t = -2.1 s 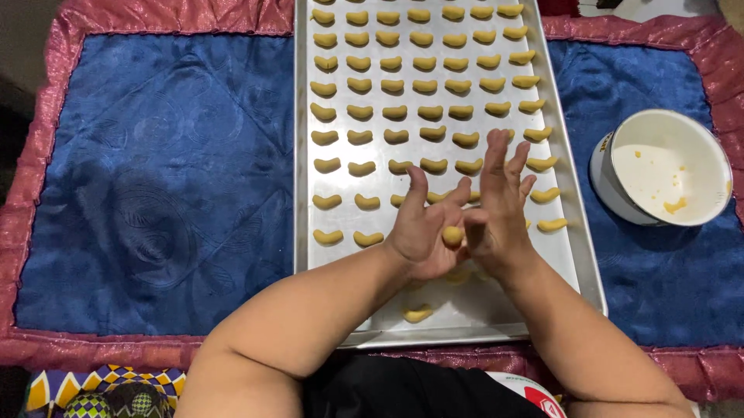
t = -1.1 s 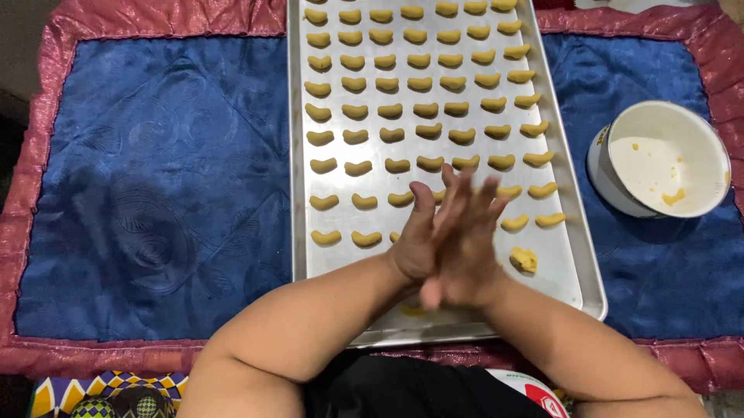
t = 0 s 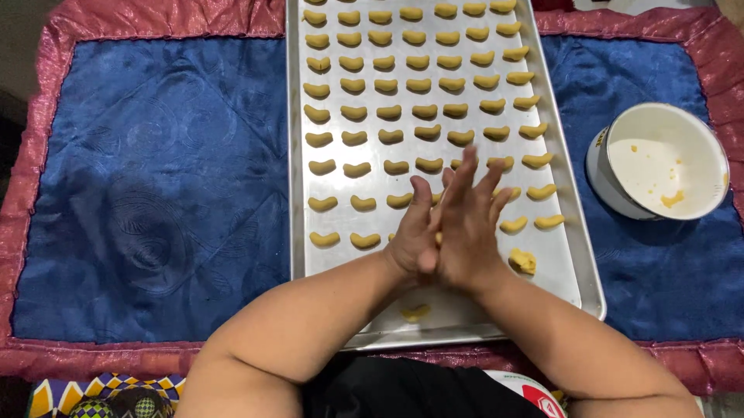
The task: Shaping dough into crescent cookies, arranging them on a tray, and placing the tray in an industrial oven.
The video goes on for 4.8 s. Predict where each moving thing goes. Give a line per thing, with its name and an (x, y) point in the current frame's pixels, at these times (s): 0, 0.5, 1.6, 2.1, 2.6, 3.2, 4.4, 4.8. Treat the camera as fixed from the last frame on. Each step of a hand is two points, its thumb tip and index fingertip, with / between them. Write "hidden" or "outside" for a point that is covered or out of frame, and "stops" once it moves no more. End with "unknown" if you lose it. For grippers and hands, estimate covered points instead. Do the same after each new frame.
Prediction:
yellow dough piece: (438, 238) (446, 232) (354, 270) (321, 285) stops
yellow dough crescent: (415, 312) (415, 312) (415, 312) (415, 312) (415, 312) (403, 315) (575, 248) (575, 248)
yellow dough lump: (522, 261) (522, 261) (522, 261) (522, 261) (522, 261) (522, 261) (512, 259) (509, 251)
left hand: (411, 177)/(468, 172) (391, 173)/(457, 173) (295, 168)/(322, 152) (299, 173)/(324, 158) (298, 175)/(324, 162) (296, 174)/(319, 157) (492, 202)/(493, 199) (513, 263)/(511, 212)
right hand: (415, 258)/(464, 163) (440, 250)/(449, 224) (365, 275)/(361, 265) (331, 288)/(326, 283) (362, 270)/(357, 255) (409, 318)/(420, 316) (518, 271)/(506, 256) (513, 258)/(515, 240)

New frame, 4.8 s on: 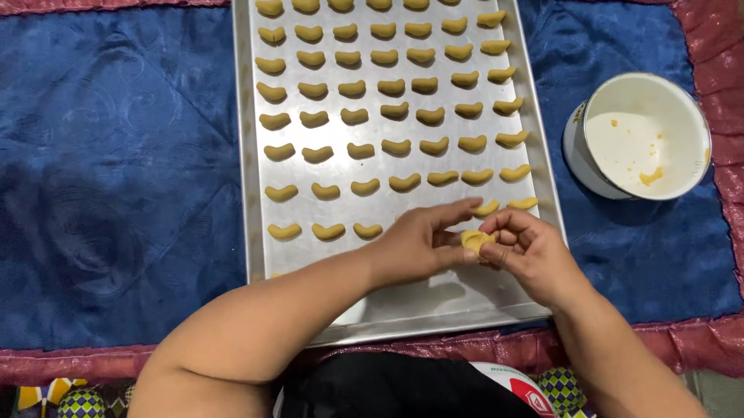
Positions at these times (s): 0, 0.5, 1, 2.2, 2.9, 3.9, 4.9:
yellow dough lump: (477, 242) (475, 246) (467, 243) (444, 257) hidden hidden hidden
left hand: (478, 257)/(479, 201) (466, 258)/(483, 241) (465, 261)/(475, 224) (436, 201)/(435, 200) (355, 205)/(367, 166) (331, 305)/(391, 167) (349, 178)/(437, 155)
right hand: (483, 247)/(486, 228) (469, 246)/(473, 234) (473, 240)/(468, 228) (455, 254)/(453, 240) (350, 332)/(349, 209) (372, 287)/(415, 162) (400, 251)/(461, 135)

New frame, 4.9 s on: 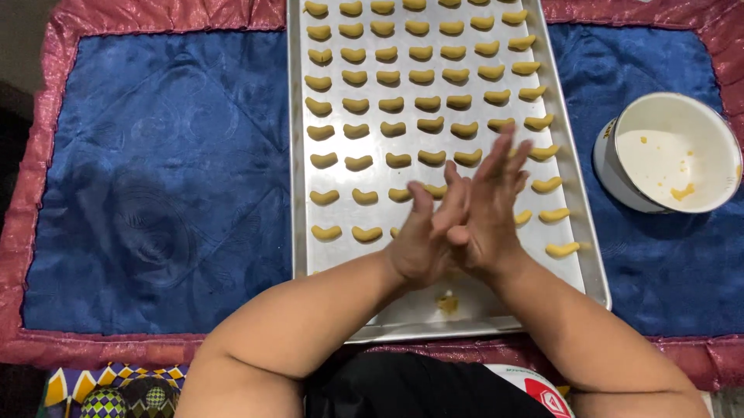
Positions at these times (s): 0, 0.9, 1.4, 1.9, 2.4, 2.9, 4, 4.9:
yellow dough lump: hidden hidden (450, 225) (446, 229) (451, 233) hidden (524, 255) (524, 255)
left hand: (402, 176)/(482, 158) (412, 177)/(463, 159) (393, 183)/(473, 161) (386, 165)/(483, 159) (413, 176)/(448, 162) (486, 210)/(460, 173) (457, 175)/(443, 155) (406, 175)/(437, 185)
right hand: (446, 245)/(504, 140) (408, 320)/(434, 216) (455, 232)/(506, 126) (527, 229)/(498, 122) (457, 241)/(458, 229) (477, 240)/(481, 250) (483, 308)/(480, 293) (394, 316)/(399, 197)

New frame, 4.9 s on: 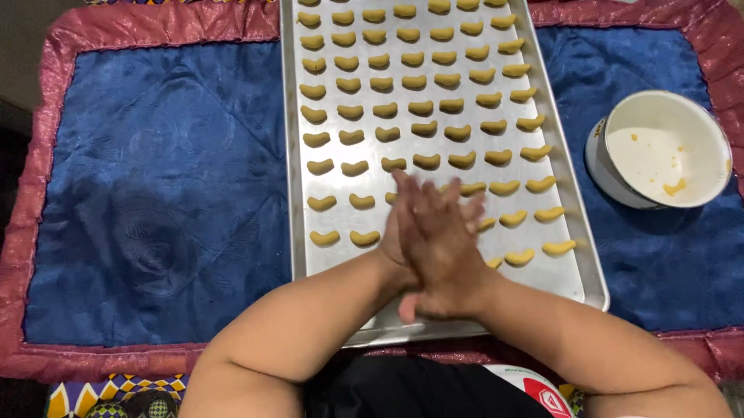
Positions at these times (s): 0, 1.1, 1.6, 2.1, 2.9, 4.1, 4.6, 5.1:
small yellow dough piece: hidden (430, 245) (433, 236) (435, 229) hidden (433, 236) (415, 214) (417, 213)
left hand: (403, 181)/(433, 191) (406, 249)/(468, 159) (395, 184)/(453, 152) (380, 168)/(457, 157) (479, 205)/(464, 173) (368, 189)/(361, 160) (383, 204)/(372, 172) (402, 295)/(404, 270)
right hand: (395, 321)/(396, 204) (428, 296)/(477, 156) (419, 225)/(496, 135) (446, 254)/(456, 212) (456, 249)/(459, 259) (441, 243)/(443, 238) (423, 217)/(422, 212) (455, 283)/(454, 261)

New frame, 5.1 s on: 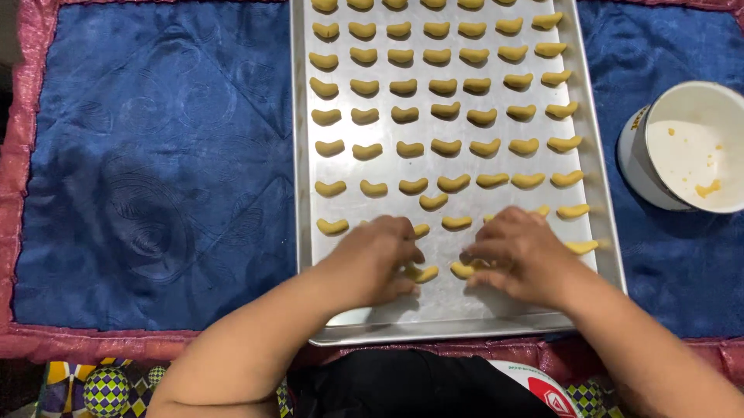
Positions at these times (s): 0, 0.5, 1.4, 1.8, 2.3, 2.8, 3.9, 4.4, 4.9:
left hand: (411, 291)/(415, 264) (417, 281)/(418, 275) (385, 213)/(382, 188) (382, 209)/(379, 179) (325, 160)/(310, 130) (406, 181)/(387, 136) (433, 144)/(523, 144) (408, 157)/(488, 151) (436, 166)/(520, 152)
right hand: (467, 279)/(467, 256) (470, 279)/(472, 261) (431, 207)/(435, 202) (437, 213)/(442, 192) (568, 190)/(568, 178) (535, 187)/(534, 172) (471, 218)/(513, 103) (415, 300)/(453, 176) (459, 168)/(542, 112)

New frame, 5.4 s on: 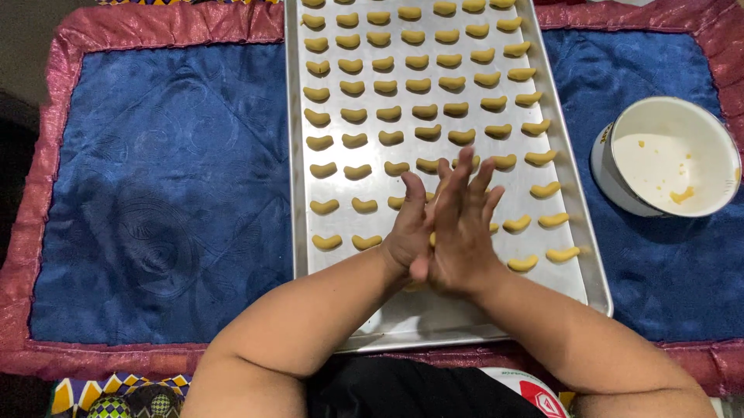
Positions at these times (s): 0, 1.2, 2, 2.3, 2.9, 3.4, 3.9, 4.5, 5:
yellow dough crescent: (434, 239) (460, 223) (508, 192) stops
yellow dough crescent: (476, 193) (476, 193) (476, 193) (470, 188) (443, 228) hidden hidden hidden (437, 221)
left hand: (408, 167)/(472, 150) (471, 178)/(486, 199) (445, 165)/(438, 154) (452, 172)/(442, 161) (414, 165)/(484, 195) (396, 179)/(462, 172) (396, 145)/(470, 119) (397, 160)/(479, 153) (390, 164)/(462, 160)
right hand: (414, 280)/(459, 170) (476, 219)/(474, 227) (508, 200)/(505, 182) (476, 198)/(474, 185) (462, 207)/(447, 198) (394, 286)/(420, 172) (428, 244)/(478, 135) (407, 229)/(474, 127) (436, 233)/(443, 220)

